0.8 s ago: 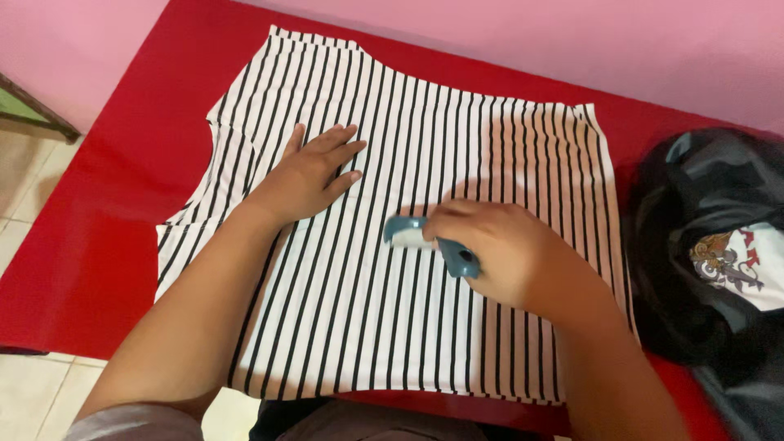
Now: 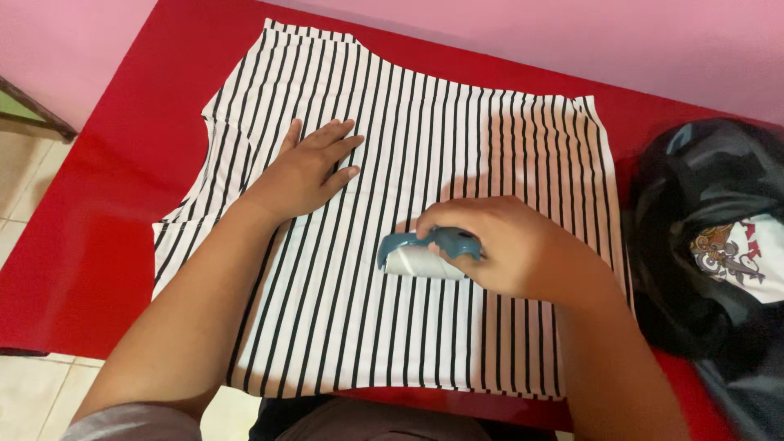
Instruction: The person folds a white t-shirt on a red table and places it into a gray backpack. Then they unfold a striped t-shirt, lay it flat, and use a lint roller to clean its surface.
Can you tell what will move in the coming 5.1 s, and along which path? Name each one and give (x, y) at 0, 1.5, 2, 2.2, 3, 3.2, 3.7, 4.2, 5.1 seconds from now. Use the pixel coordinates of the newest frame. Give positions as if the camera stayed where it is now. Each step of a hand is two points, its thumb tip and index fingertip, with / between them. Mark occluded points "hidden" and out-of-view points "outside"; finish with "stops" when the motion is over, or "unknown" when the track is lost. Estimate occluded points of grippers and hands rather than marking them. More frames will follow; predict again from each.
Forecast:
blue lint roller: (429, 252) (428, 203) (431, 201) (428, 201) (432, 137) (430, 151) (428, 132) (431, 110) (447, 77)
left hand: (353, 171)/(359, 138) (352, 173)/(356, 139) (351, 172)/(357, 138) (350, 172)/(356, 138) (351, 170)/(355, 134) (351, 166)/(350, 129) (370, 104)/(380, 79) (373, 94)/(375, 68) (343, 172)/(337, 136)
right hand: (444, 256)/(424, 237) (449, 229)/(424, 202) (442, 238)/(426, 209) (436, 252)/(434, 220) (440, 206)/(423, 181) (440, 221)/(423, 192) (434, 197)/(421, 184) (432, 185)/(419, 169) (444, 165)/(438, 121)

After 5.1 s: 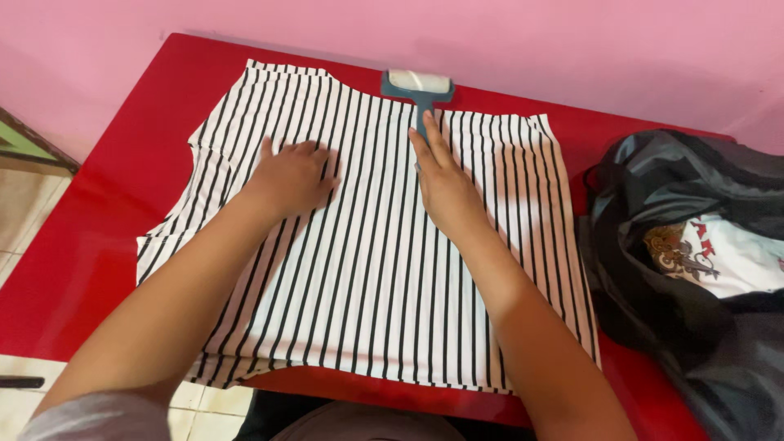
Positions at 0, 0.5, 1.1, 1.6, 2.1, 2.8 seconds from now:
blue lint roller: (420, 94) (426, 105) (421, 128) (421, 138) (422, 136) (419, 151)
left hand: (331, 183)/(325, 151) (381, 156)/(373, 126) stops
right hand: (422, 172)/(415, 133) (437, 177)/(418, 139) (429, 193)/(419, 158) (434, 199)/(423, 162) (434, 205)/(424, 169) (436, 200)/(421, 163)

